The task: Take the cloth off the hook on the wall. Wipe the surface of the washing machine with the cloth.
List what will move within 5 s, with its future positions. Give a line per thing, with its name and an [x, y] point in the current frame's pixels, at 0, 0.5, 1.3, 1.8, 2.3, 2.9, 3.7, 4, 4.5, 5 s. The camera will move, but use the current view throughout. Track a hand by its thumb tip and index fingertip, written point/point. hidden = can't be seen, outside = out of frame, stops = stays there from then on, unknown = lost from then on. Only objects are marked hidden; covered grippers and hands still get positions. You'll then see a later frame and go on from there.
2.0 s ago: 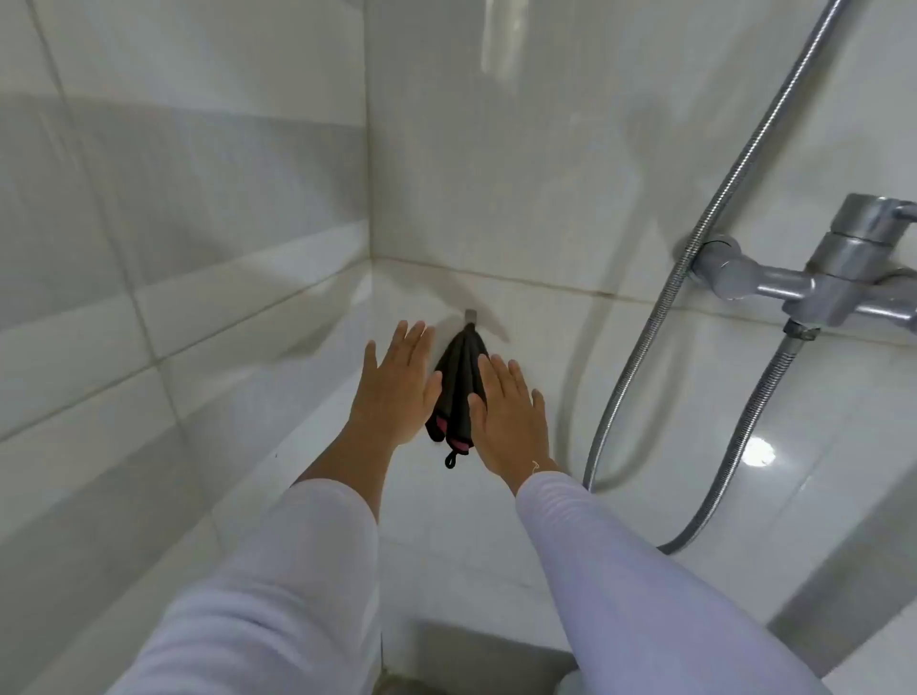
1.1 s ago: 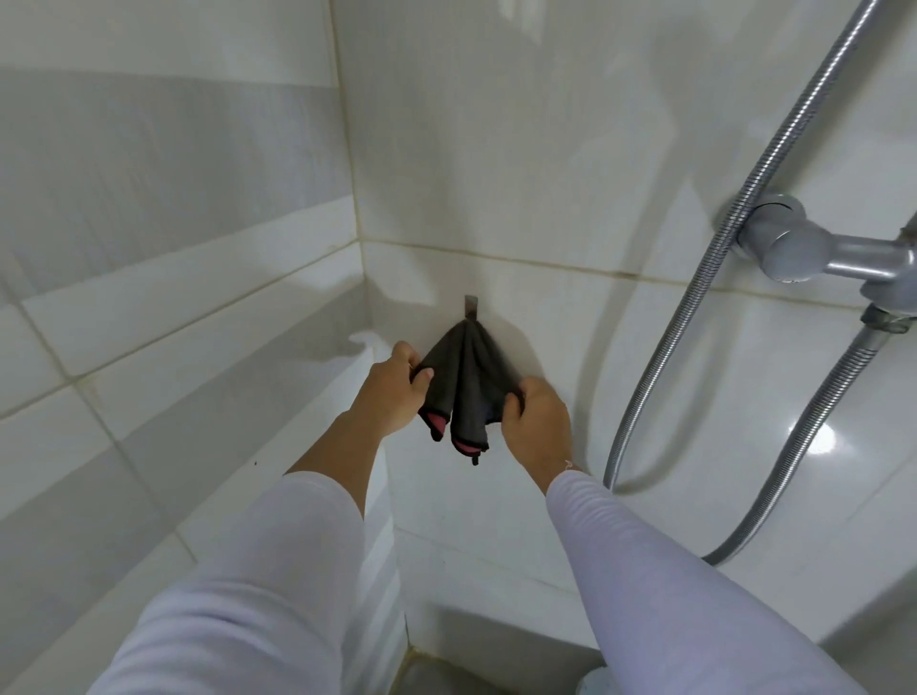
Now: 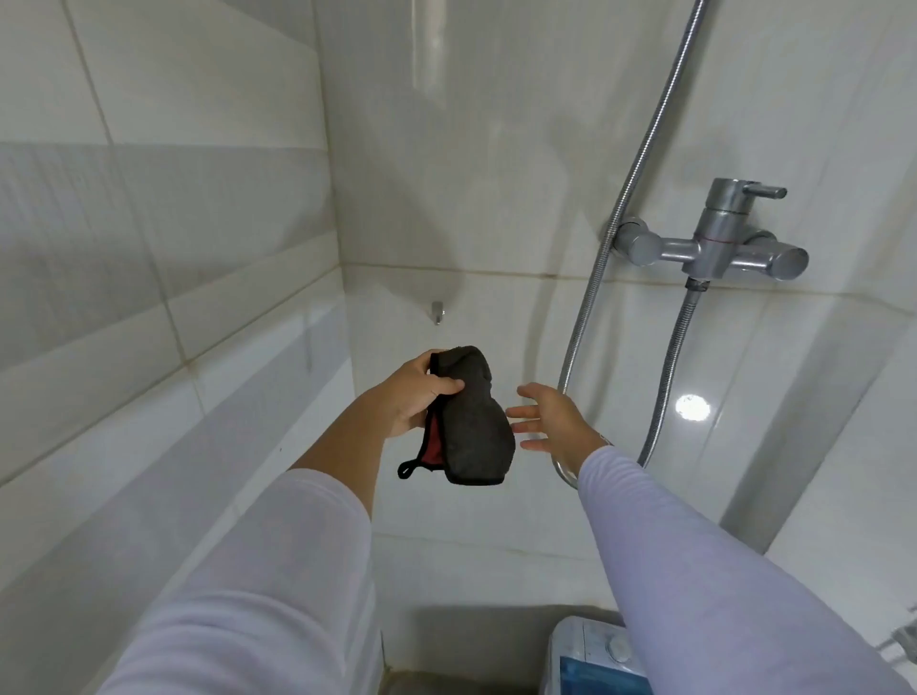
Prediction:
dark grey and red cloth: [468, 420] [588, 496] [662, 609] [654, 645] [692, 689] [697, 659] [660, 651] [665, 676] [693, 667] [684, 667]
left hand: [464, 385]/[466, 361] [580, 460]/[558, 424] [650, 592]/[637, 588] [654, 620]/[645, 630] [662, 659]/[684, 679] outside/[627, 674] stops
right hand: [519, 390]/[511, 395] [619, 461]/[612, 441] [682, 605]/[684, 612] [662, 618]/[646, 627] [689, 694]/[689, 667] [713, 680]/[703, 650] [674, 664]/[656, 644] [687, 689]/[657, 675] [714, 687]/[686, 659] [700, 683]/[679, 658]

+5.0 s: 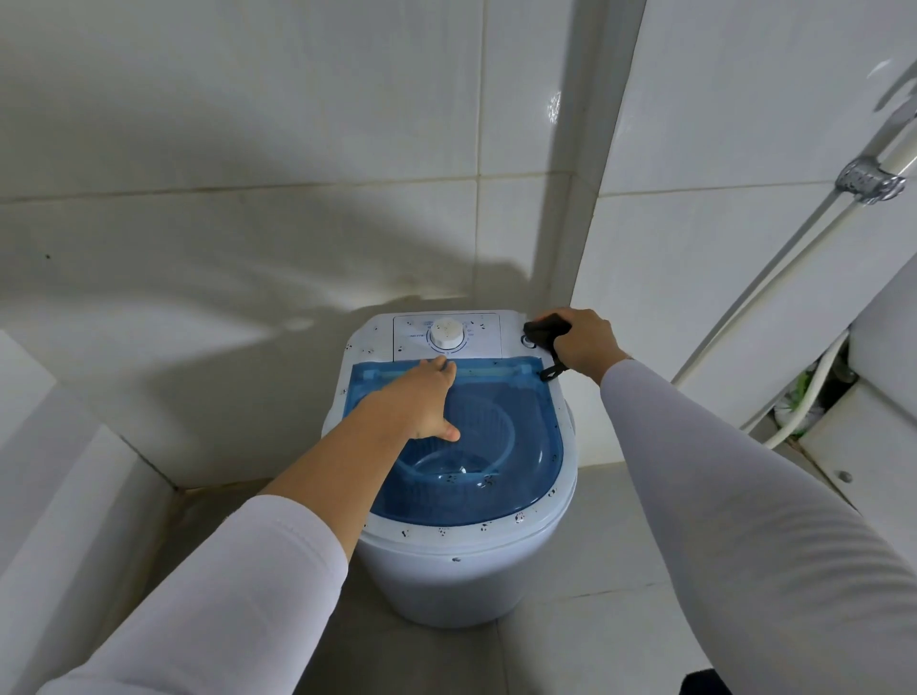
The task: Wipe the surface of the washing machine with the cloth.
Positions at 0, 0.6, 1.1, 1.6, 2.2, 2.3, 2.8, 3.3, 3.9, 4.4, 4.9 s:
dark grey and red cloth: [545, 334] [566, 398] [596, 415] [574, 437] [558, 507] [549, 516] [477, 539] [471, 557] [363, 553] [380, 486] [357, 502]
left hand: [458, 431]/[452, 353] [458, 431]/[450, 355] [455, 436]/[452, 370] [443, 453]/[444, 383] [444, 471]/[443, 385] [444, 471]/[443, 386] [442, 471]/[435, 388] [373, 481]/[364, 408] [375, 481]/[350, 407] [359, 542]/[297, 443] [373, 536]/[313, 449]
right hand: [564, 339]/[536, 322] [583, 401]/[547, 394] [636, 425]/[578, 416] [598, 445]/[555, 429] [586, 514]/[536, 494] [581, 525]/[529, 503] [503, 553]/[463, 529] [499, 551]/[441, 535] [387, 554]/[341, 542] [408, 467]/[346, 476] [398, 503]/[344, 521]

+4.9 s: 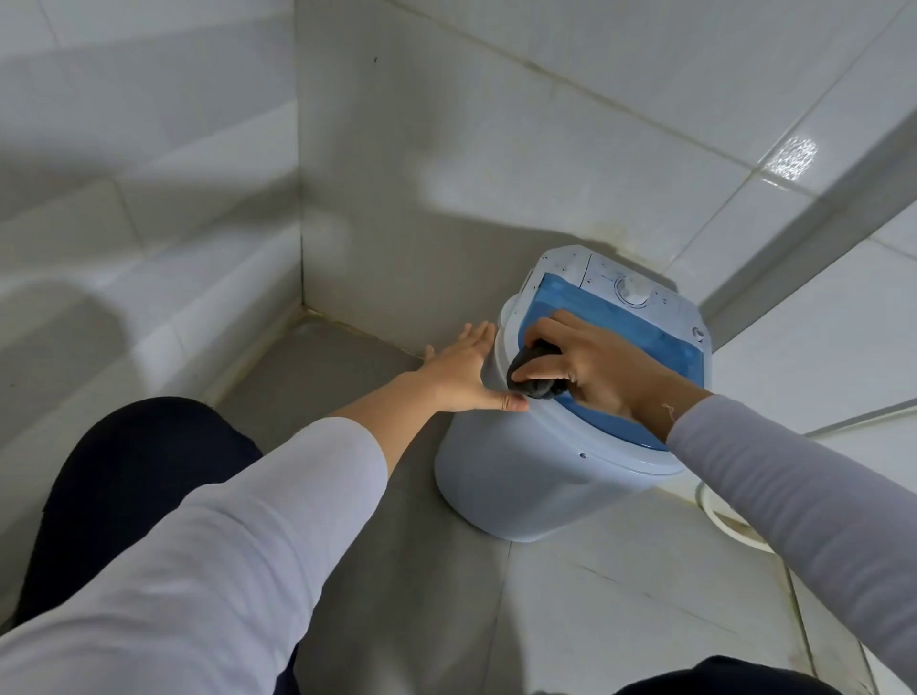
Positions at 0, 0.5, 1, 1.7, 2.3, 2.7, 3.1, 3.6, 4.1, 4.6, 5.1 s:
dark grey and red cloth: [536, 371] [530, 311] [551, 270] [547, 303] [534, 275] [540, 253] [601, 221] [577, 273] [589, 246] [636, 237] [609, 260]
left hand: [527, 404]/[493, 319] [525, 405]/[494, 321] [515, 344]/[492, 283] [520, 337]/[500, 277] [522, 339]/[510, 277] [524, 338]/[523, 277] [523, 325]/[524, 271] [530, 316]/[538, 259] [526, 319]/[540, 258] [531, 311]/[554, 253] [523, 313]/[551, 256]
right hand: [565, 390]/[522, 379] [563, 332]/[525, 316] [585, 265]/[538, 251] [543, 318]/[525, 296] [551, 273]/[517, 266] [565, 245]/[543, 236] [609, 224]/[594, 209] [597, 271]/[570, 264] [601, 242]/[597, 236] [645, 226]/[635, 211] [618, 256]/[604, 240]

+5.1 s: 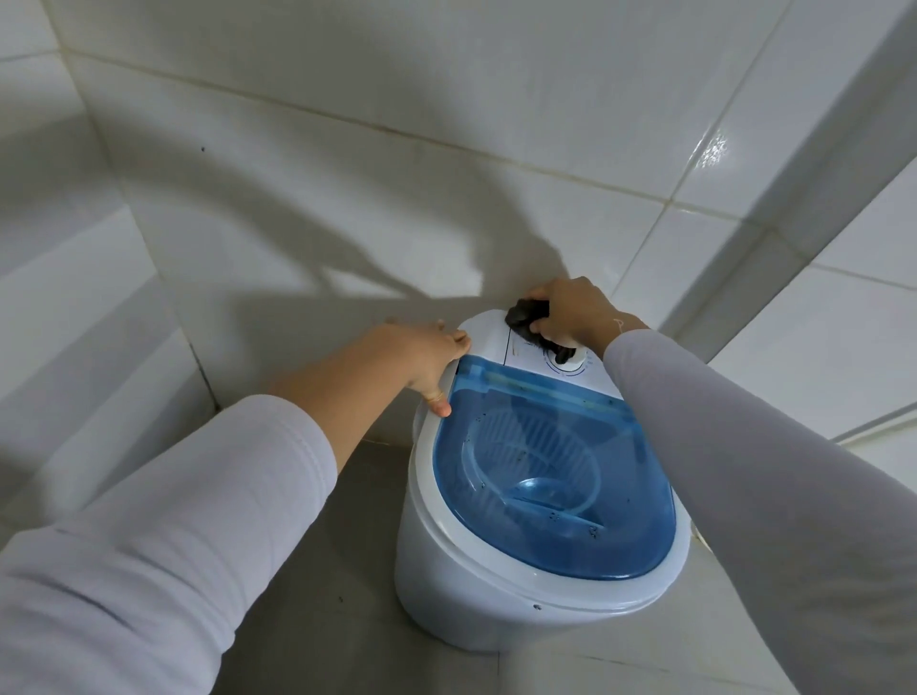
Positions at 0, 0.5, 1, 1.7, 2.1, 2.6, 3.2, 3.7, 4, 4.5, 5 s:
dark grey and red cloth: [533, 322] [533, 353] [541, 325] [595, 342] [595, 373] [609, 350] [574, 347] [583, 364] [582, 338] [472, 364] [462, 361]
left hand: [443, 412]/[466, 330] [442, 414]/[467, 333] [441, 413]/[464, 335] [443, 410]/[469, 333] [445, 414]/[458, 345] [444, 414]/[455, 347] [443, 411]/[456, 345] [445, 414]/[453, 349] [445, 415]/[445, 350] [439, 479]/[437, 389] [437, 478]/[440, 386]
right hand: [540, 319]/[524, 299] [554, 347]/[524, 364] [563, 320]/[522, 328] [610, 345]/[578, 329] [614, 380]/[588, 356] [634, 339]/[596, 323] [596, 340]/[557, 335] [603, 358]/[564, 361] [605, 334]/[561, 311] [495, 369]/[458, 354] [457, 369]/[456, 348]

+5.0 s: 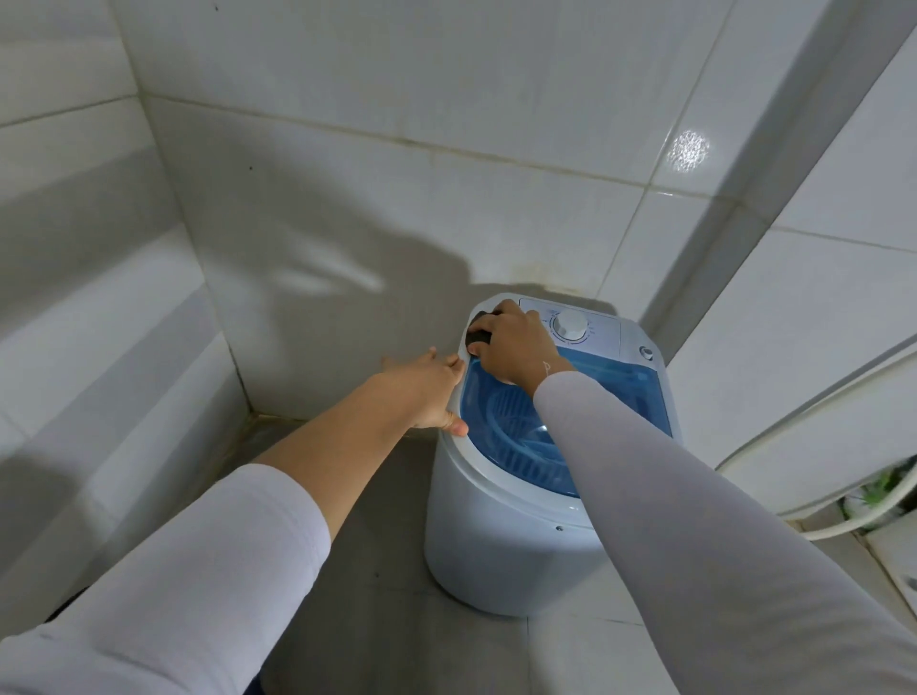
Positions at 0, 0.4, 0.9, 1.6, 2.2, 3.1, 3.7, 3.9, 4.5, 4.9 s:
dark grey and red cloth: [479, 334] [488, 334] [515, 342] [575, 361] [649, 378] [482, 363] [525, 372] [553, 378] [635, 400] [563, 352]
left hand: [465, 429]/[461, 355] [464, 427]/[461, 355] [464, 428]/[462, 355] [462, 427]/[461, 356] [462, 428]/[459, 359] [463, 423]/[449, 372] [474, 445]/[467, 380] [474, 445]/[467, 380] [474, 444]/[466, 381] [484, 470]/[457, 387]
right hand: [475, 339]/[472, 324] [493, 344]/[492, 327] [518, 353]/[520, 332] [586, 368]/[579, 352] [657, 380]/[651, 366] [475, 367]/[470, 354] [529, 383]/[527, 366] [558, 386]/[555, 369] [638, 402]/[632, 395] [563, 350]/[554, 330]

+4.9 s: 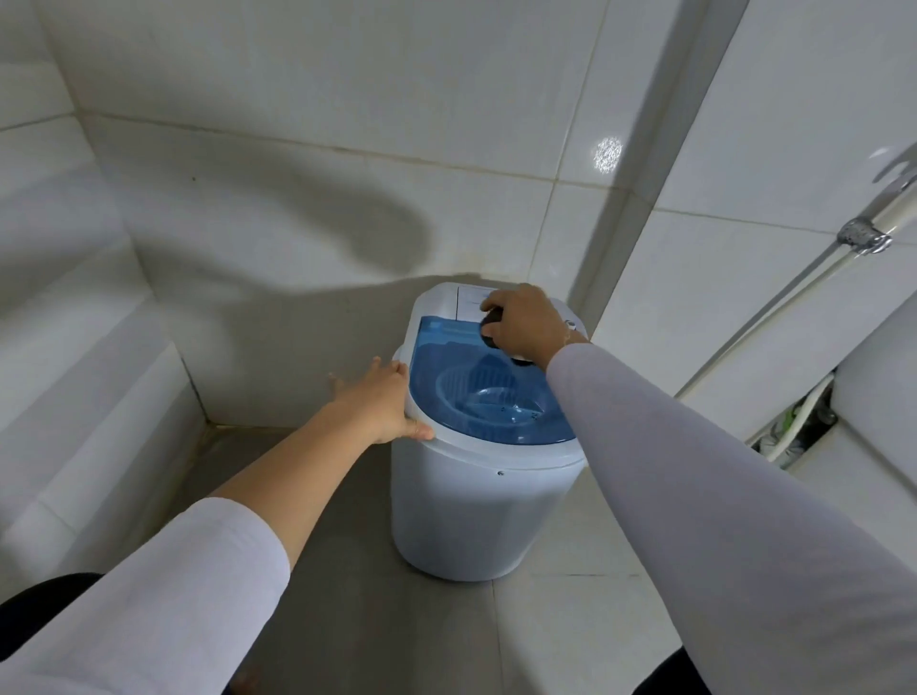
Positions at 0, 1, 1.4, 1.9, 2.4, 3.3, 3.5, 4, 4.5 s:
dark grey and red cloth: [493, 324] [476, 371] [549, 375] [570, 370] [412, 375] [450, 412] [475, 420] [528, 423] [588, 419]
left hand: [432, 431]/[405, 365] [447, 427]/[397, 373] [445, 429]/[398, 379] [444, 426]/[395, 380] [445, 427]/[406, 373] [427, 417]/[403, 373] [445, 418]/[404, 384] [462, 430]/[415, 387] [456, 426]/[417, 378]
right hand: [492, 321]/[485, 307] [488, 369]/[483, 356] [556, 382]/[550, 376] [566, 370]/[564, 365] [404, 367]/[403, 357] [448, 413]/[451, 402] [476, 425]/[477, 407] [530, 433]/[531, 408] [594, 432]/[588, 409]

